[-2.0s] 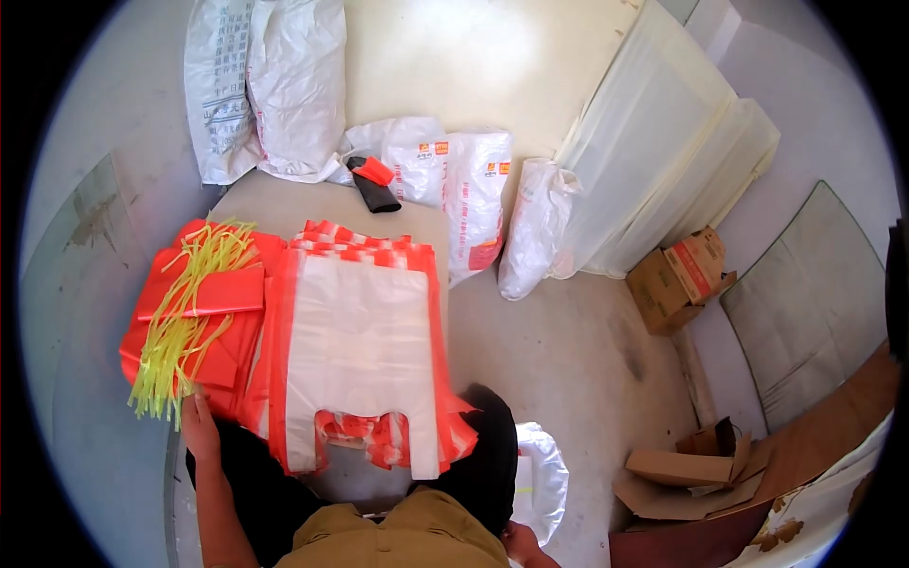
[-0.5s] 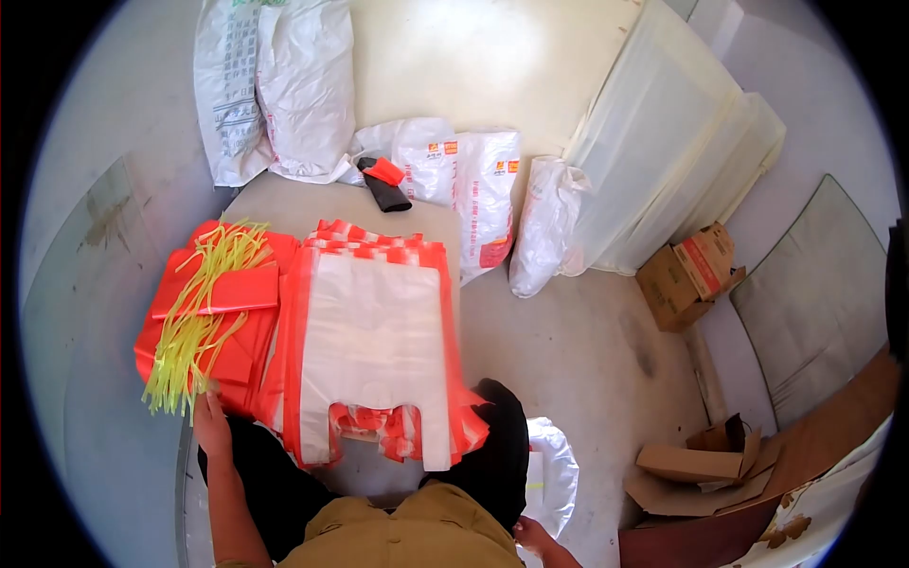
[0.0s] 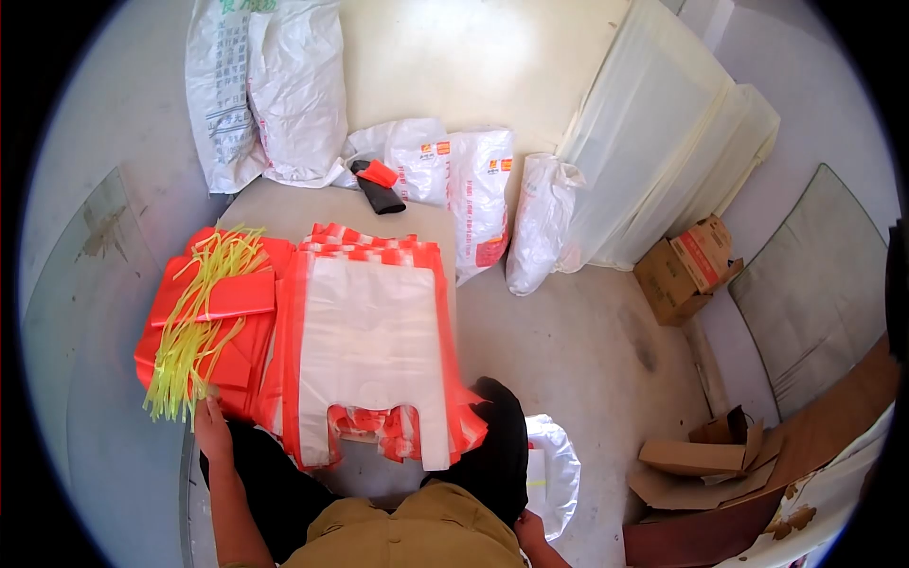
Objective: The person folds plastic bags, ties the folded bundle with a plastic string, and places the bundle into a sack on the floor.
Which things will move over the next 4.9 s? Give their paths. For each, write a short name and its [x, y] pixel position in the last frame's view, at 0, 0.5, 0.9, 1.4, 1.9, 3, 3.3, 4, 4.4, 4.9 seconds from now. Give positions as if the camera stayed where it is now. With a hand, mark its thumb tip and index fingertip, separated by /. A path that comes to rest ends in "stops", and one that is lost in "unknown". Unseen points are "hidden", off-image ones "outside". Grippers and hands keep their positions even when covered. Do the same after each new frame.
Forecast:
right hand: [514, 517]/[513, 513] [509, 504]/[507, 496] [512, 519]/[509, 516] [511, 511]/[510, 511] [518, 491]/[518, 482] [504, 513]/[511, 514] [505, 534]/[507, 532] [505, 530]/[506, 522] [500, 526]/[499, 520] [509, 532]/[505, 529]

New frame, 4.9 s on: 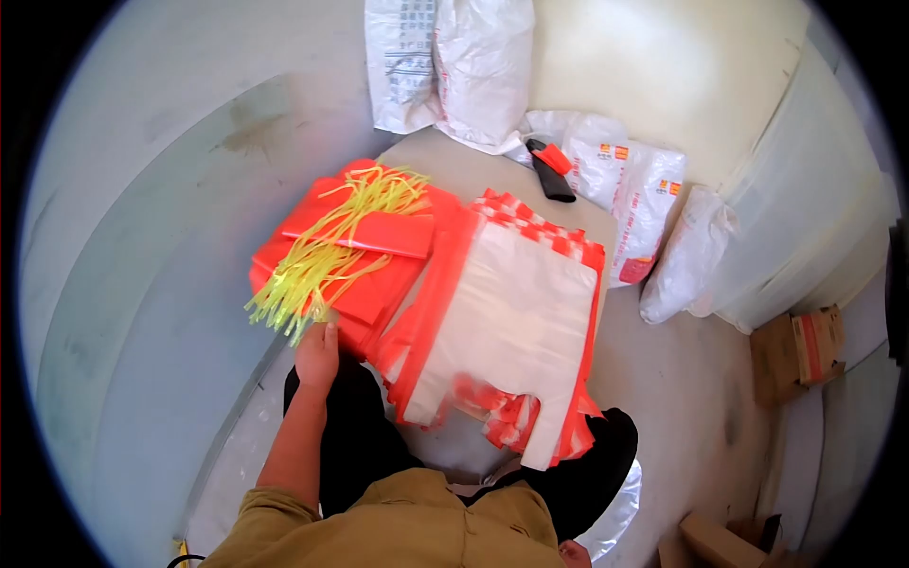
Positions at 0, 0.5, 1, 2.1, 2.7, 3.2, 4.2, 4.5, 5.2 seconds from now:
right hand: [553, 548]/[551, 544] [590, 475]/[593, 472] [596, 445]/[599, 442] [586, 440]/[587, 434] [597, 438]/[596, 430] [587, 407]/[600, 384] [572, 440]/[565, 429] [590, 452]/[580, 452] [610, 427]/[605, 422]

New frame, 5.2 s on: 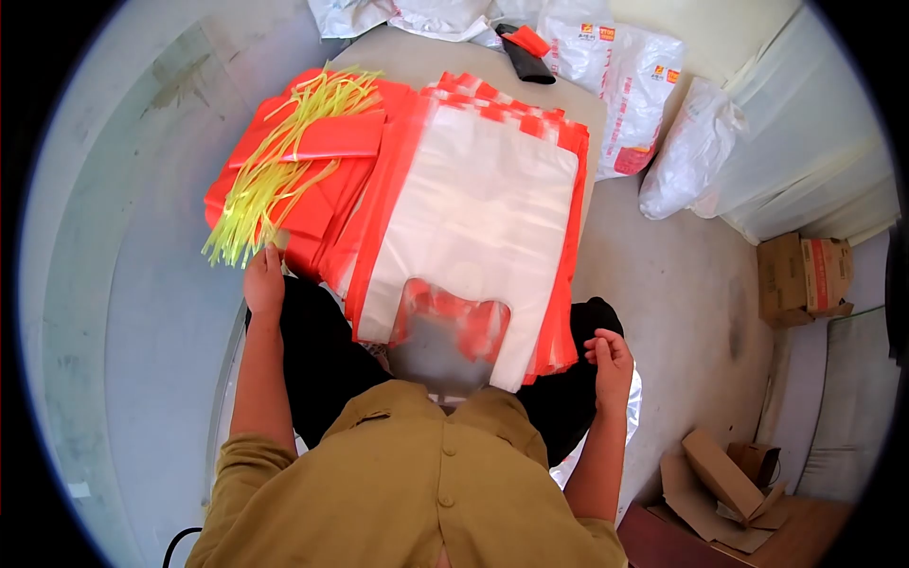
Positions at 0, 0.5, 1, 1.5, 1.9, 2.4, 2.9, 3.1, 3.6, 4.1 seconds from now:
bunch of white plastic bags: [477, 217] [477, 217] [477, 217] [477, 217] [477, 212] [479, 208] [480, 198] [481, 196] [471, 211] [482, 210]
left hand: [269, 244]/[278, 255] [269, 245]/[278, 256] [271, 245]/[278, 256] [269, 246]/[276, 257] [268, 247]/[276, 257] [274, 246]/[277, 247] [387, 241]/[386, 220] [397, 238]/[386, 210] [366, 304]/[356, 264] [441, 263]/[443, 234]
right hand: [599, 339]/[594, 332] [579, 339]/[580, 332] [597, 335]/[596, 330] [485, 296]/[484, 269] [469, 299]/[472, 272] [472, 284]/[476, 277] [482, 276]/[482, 268] [483, 271]/[481, 263] [462, 316]/[457, 308] [467, 327]/[460, 317]

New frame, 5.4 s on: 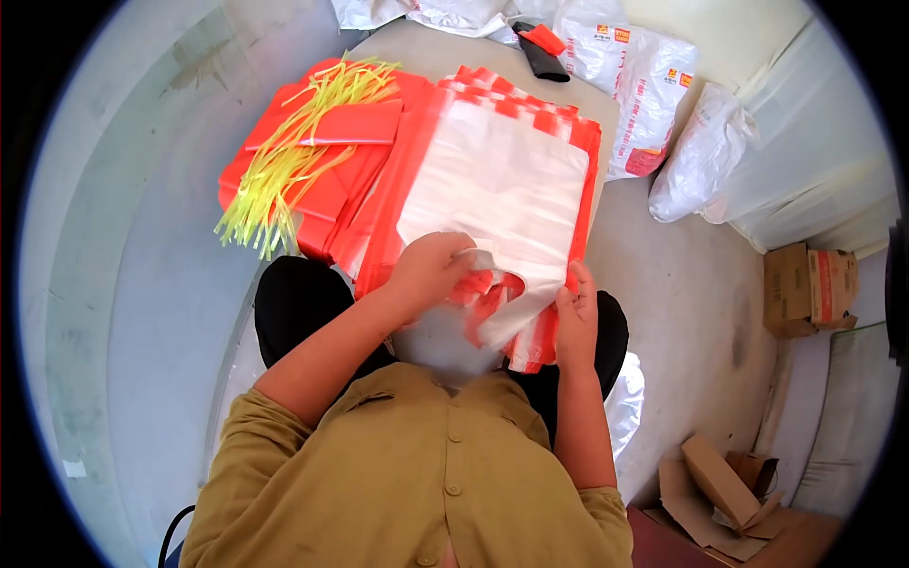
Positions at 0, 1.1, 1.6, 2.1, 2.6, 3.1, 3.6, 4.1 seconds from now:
bunch of white plastic bags: [497, 199] [496, 193] [493, 187] [489, 183] [485, 181] [489, 191] [491, 195] [494, 199]
left hand: [468, 258]/[469, 255] [469, 304]/[480, 294] [476, 296]/[484, 291] [479, 297]/[483, 292] [480, 295]/[483, 292] [480, 277]/[483, 271] [470, 293]/[488, 267] [470, 287]/[486, 265]
right hand: [558, 290]/[566, 264] [505, 265]/[492, 246] [496, 265]/[490, 253] [499, 233]/[505, 199] [483, 207]/[482, 180] [499, 302]/[495, 288] [505, 292]/[498, 271] [514, 287]/[506, 273]

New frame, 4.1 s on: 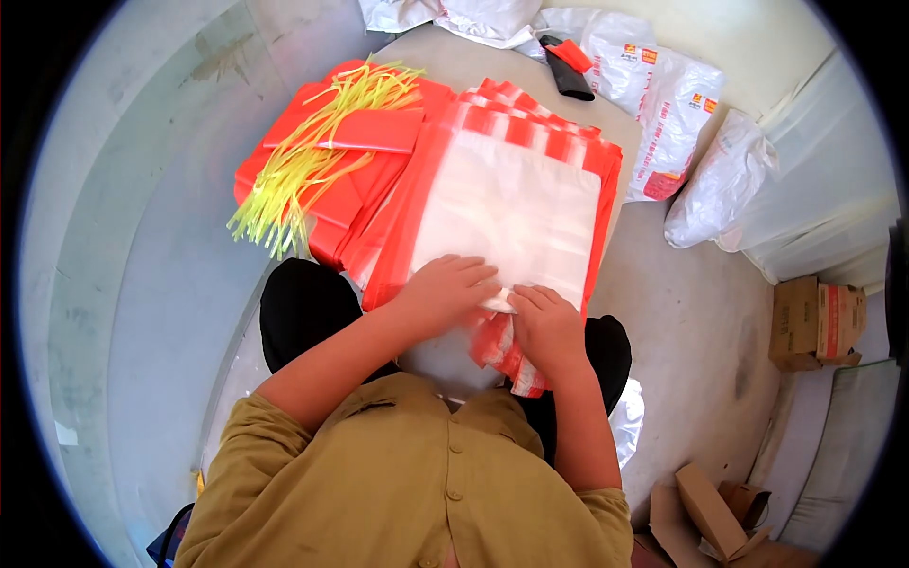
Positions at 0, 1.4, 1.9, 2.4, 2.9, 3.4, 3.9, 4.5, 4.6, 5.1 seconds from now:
bunch of white plastic bags: [508, 222] [511, 243] [515, 241] [520, 247] [513, 277] [517, 272] [518, 270] [566, 262] [545, 276] [548, 281]
left hand: [478, 308]/[496, 288] [444, 246]/[437, 246] [441, 271]/[439, 236] [431, 289]/[448, 263] [458, 237]/[451, 228] [491, 305]/[513, 262] [486, 295]/[507, 265] [537, 288]/[538, 271] [526, 302]/[517, 271] [508, 358]/[516, 303]
right hand: [521, 312]/[515, 297] [554, 262]/[564, 250] [543, 322]/[542, 288] [560, 318]/[552, 294] [577, 278]/[580, 272] [519, 314]/[522, 274] [565, 312]/[557, 290] [630, 279]/[637, 260] [601, 290]/[604, 272] [571, 307]/[587, 280]

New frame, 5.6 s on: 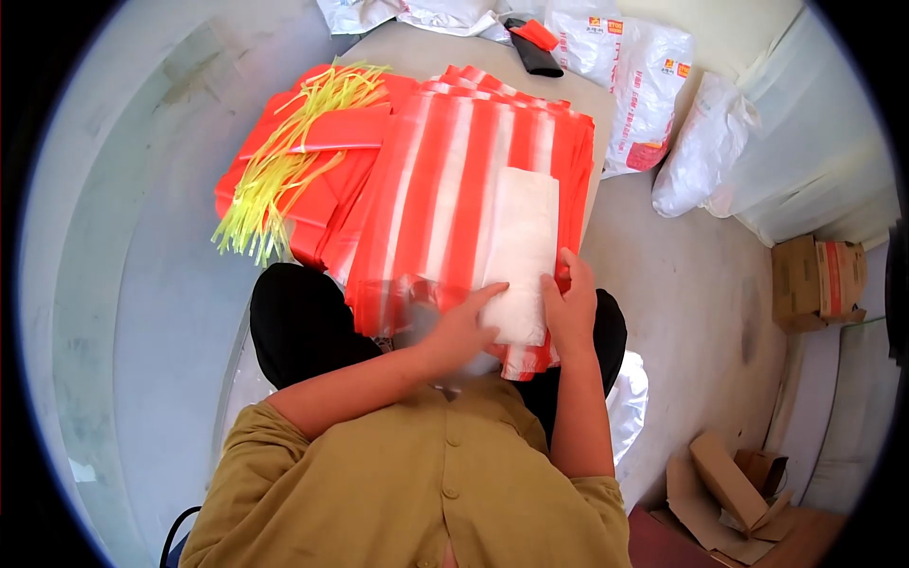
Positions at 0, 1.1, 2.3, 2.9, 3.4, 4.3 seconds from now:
bunch of white plastic bags: [521, 256] [521, 255] [510, 262] [526, 236] stops
yellow plastic string: hidden hidden [440, 205] [469, 243] [482, 227] [485, 219]
left hand: [491, 333]/[498, 287] [267, 184]/[247, 174] [488, 285]/[502, 293] [484, 280]/[483, 248] [465, 219]/[458, 216] [469, 215]/[482, 201]
right hand: [549, 277]/[566, 248] [541, 289]/[563, 252] [533, 287]/[520, 263] [598, 261]/[596, 259] [606, 239]/[603, 249] [611, 207]/[592, 197]

